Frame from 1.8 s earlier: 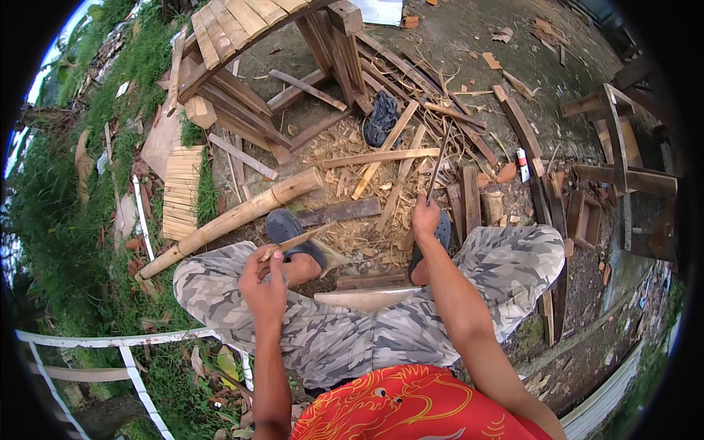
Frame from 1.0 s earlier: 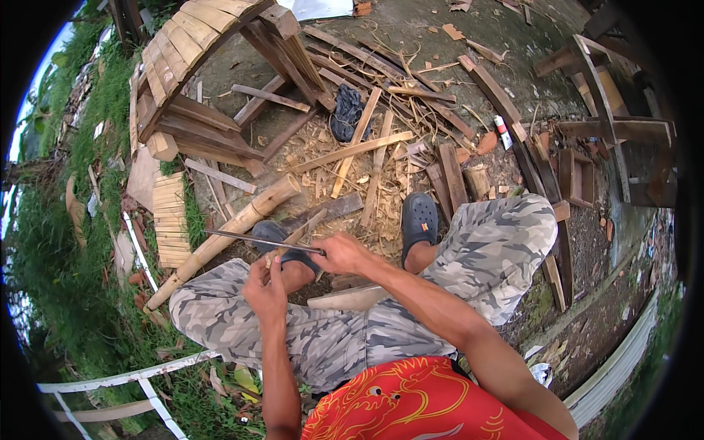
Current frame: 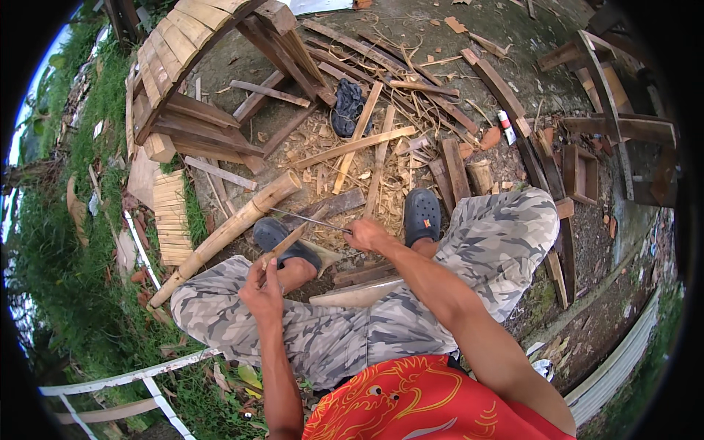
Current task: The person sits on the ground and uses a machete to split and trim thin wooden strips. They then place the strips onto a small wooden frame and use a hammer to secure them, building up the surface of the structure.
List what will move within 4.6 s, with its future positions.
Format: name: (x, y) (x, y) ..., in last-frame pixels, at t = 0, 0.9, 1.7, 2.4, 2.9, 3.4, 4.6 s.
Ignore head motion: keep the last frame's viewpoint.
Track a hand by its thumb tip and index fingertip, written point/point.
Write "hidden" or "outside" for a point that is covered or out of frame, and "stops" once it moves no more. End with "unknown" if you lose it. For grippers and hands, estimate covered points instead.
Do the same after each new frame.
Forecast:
machete with wooden handle: (324, 224) (358, 215) (368, 127) (326, 165) (303, 213) (284, 239) (326, 217)
thin pale wooden strip: (290, 239) (285, 234) (340, 170) (292, 224) (305, 229) (302, 230) (292, 230)
left hand: (272, 263)/(266, 259) (242, 264)/(239, 260) (294, 234)/(282, 215) (286, 239)/(280, 232) (299, 247)/(293, 239) (296, 253)/(290, 248) (278, 249)/(273, 250)
right hand: (347, 235)/(350, 235) (371, 225)/(379, 230) (345, 156)/(345, 153) (335, 198)/(344, 198) (321, 238)/(330, 238) (318, 256)/(324, 253) (339, 232)/(346, 235)

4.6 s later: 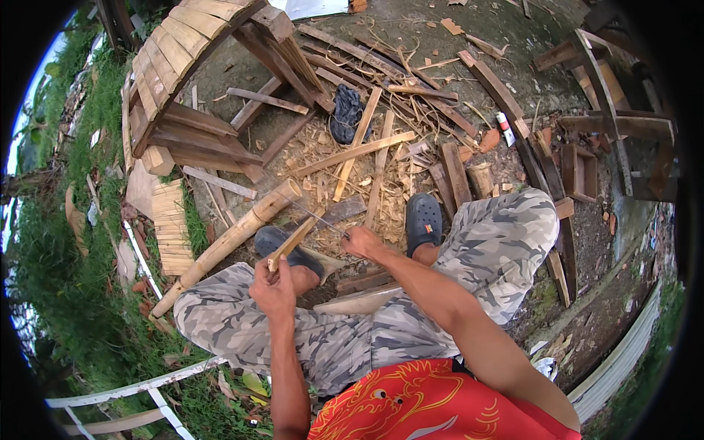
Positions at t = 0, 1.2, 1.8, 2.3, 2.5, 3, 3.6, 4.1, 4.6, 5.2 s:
machete with wooden handle: (328, 224) (325, 227) (351, 227) (355, 230) (354, 218) (347, 216) (337, 225) (354, 232) (346, 220) (331, 214)
thin pale wooden strip: (295, 239) (287, 237) (288, 236) (299, 236) (316, 241) (304, 242) (287, 241) (289, 238) (290, 238) (282, 239)
left hand: (281, 258)/(276, 259) (265, 259)/(260, 254) (266, 258)/(261, 253) (291, 254)/(284, 248) (316, 268)/(309, 256) (303, 263)/(296, 252) (271, 260)/(267, 256) (279, 252)/(273, 245) (279, 252)/(274, 244) (263, 255)/(259, 250)
right hand: (342, 239)/(348, 242) (347, 243)/(352, 241) (362, 242)/(370, 242) (365, 242)/(372, 241) (361, 234)/(370, 235) (356, 231)/(364, 235) (360, 238)/(368, 236) (355, 234)/(361, 235) (358, 237)/(363, 237) (349, 236)/(355, 234)

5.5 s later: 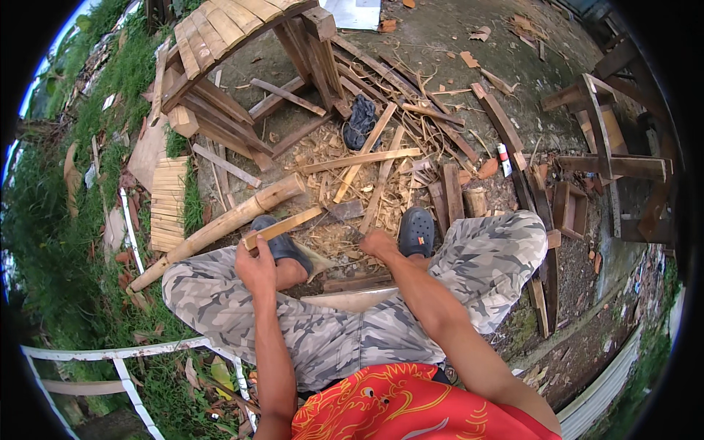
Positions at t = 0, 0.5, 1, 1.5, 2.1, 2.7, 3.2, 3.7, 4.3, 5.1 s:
machete with wooden handle: (350, 225) (352, 229) (353, 232) (312, 223) (329, 207) (320, 201) (292, 243) (296, 243) (276, 252) (296, 240)
thin pale wooden strip: (284, 225) (293, 230) (293, 230) (292, 219) (304, 234) (309, 232) (314, 229) (311, 233) stops
left hand: (258, 237)/(255, 234) (273, 248)/(270, 241) (278, 246)/(269, 232) (278, 242)/(268, 231) (278, 253)/(273, 243) (290, 252)/(283, 241) (291, 254)/(284, 245) (289, 259)/(285, 249) (286, 264)/(284, 255) (281, 262)/(277, 252)
right hand: (362, 243)/(369, 243) (359, 246)/(367, 246) (362, 245)/(370, 245) (326, 243)/(336, 246) (333, 223)/(342, 229) (337, 234)/(346, 240) (322, 266)/(329, 267) (325, 268)/(330, 265) (314, 279)/(319, 273) (320, 265)/(324, 266)

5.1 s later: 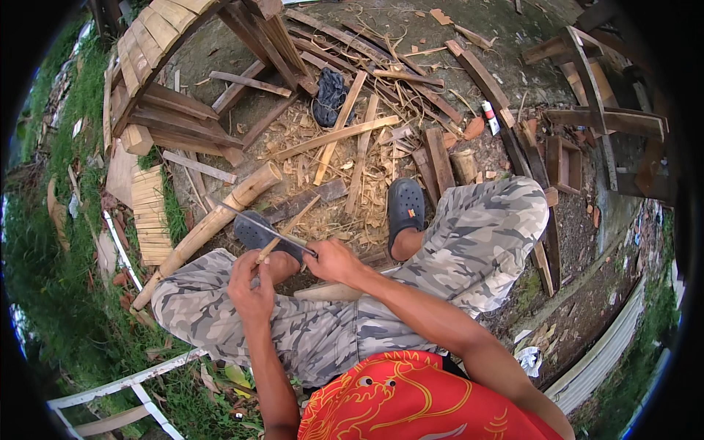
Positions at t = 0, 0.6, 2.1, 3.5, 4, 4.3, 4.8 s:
machete with wooden handle: (277, 234) (274, 230) (337, 213) (319, 216) (357, 172) (372, 148) (380, 138)
thin pale wooden strip: (288, 228) (281, 228) (274, 230) (273, 228) (271, 222) (270, 218) (262, 201)
left hand: (263, 262)/(257, 253) (253, 261)/(246, 254) (245, 258)/(236, 253) (238, 257)/(230, 253) (198, 266)/(203, 260) (191, 264)/(201, 254) (172, 262)/(187, 235)
right hand: (306, 256)/(311, 255) (308, 245)/(314, 247) (350, 232)/(356, 234) (343, 239)/(348, 236) (348, 188)/(353, 203) (355, 165)/(359, 173) (370, 157)/(372, 169)

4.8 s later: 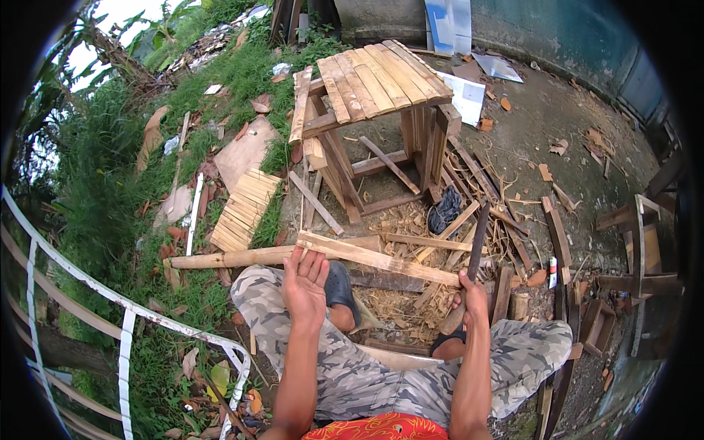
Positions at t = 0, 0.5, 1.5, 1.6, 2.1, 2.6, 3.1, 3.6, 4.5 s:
machete with wooden handle: (475, 258) (464, 272) (461, 264) (462, 257) (476, 258) (479, 262) (472, 264) (406, 272) (441, 292)
thin pale wooden strip: (380, 261) (360, 249) (347, 241) (352, 236) (376, 215) (379, 210) (331, 239) (305, 270) (295, 246)
left hand: (287, 258)/(306, 247) (404, 285)/(390, 274) (379, 262)/(363, 250) (387, 264)/(370, 252) (422, 295)/(423, 293) (377, 289)/(367, 272) (361, 254)/(345, 236) (355, 272)/(345, 261) (327, 256)/(315, 244)
right hand: (462, 269)/(459, 279) (440, 298)/(437, 305) (438, 301)/(433, 299) (433, 296)/(429, 294) (446, 285)/(442, 284) (454, 284)/(450, 285) (454, 290)/(445, 309) (418, 312)/(426, 320) (441, 313)/(445, 322)

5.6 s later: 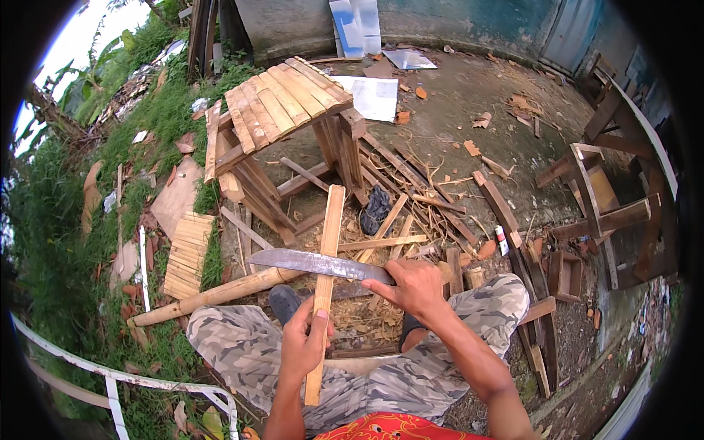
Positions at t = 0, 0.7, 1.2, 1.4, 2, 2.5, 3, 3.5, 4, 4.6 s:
machete with wooden handle: (336, 267) (401, 175) (409, 179) (395, 182) (460, 171) (366, 196) (350, 204) (352, 203) (367, 193) (427, 182)
thin pale wooden strip: (323, 291) (328, 299) (343, 302) (335, 297) (258, 278) (328, 258) (325, 262) (333, 266) (321, 269) (228, 186)
left hand: (324, 311)/(328, 297) (324, 322)/(333, 313) (340, 321)/(343, 315) (333, 313)/(336, 306) (251, 274)/(259, 271) (330, 274)/(326, 264) (331, 278)/(322, 267) (337, 282)/(330, 268) (322, 282)/(318, 275) (224, 174)/(225, 173)
right hand: (365, 287)/(397, 281) (410, 211)/(420, 223) (382, 211)/(385, 216) (376, 216)/(381, 223) (436, 187)/(436, 194) (351, 242)/(352, 241) (341, 245)/(345, 251) (332, 235)/(339, 241) (350, 220)/(352, 224) (408, 191)/(402, 188)

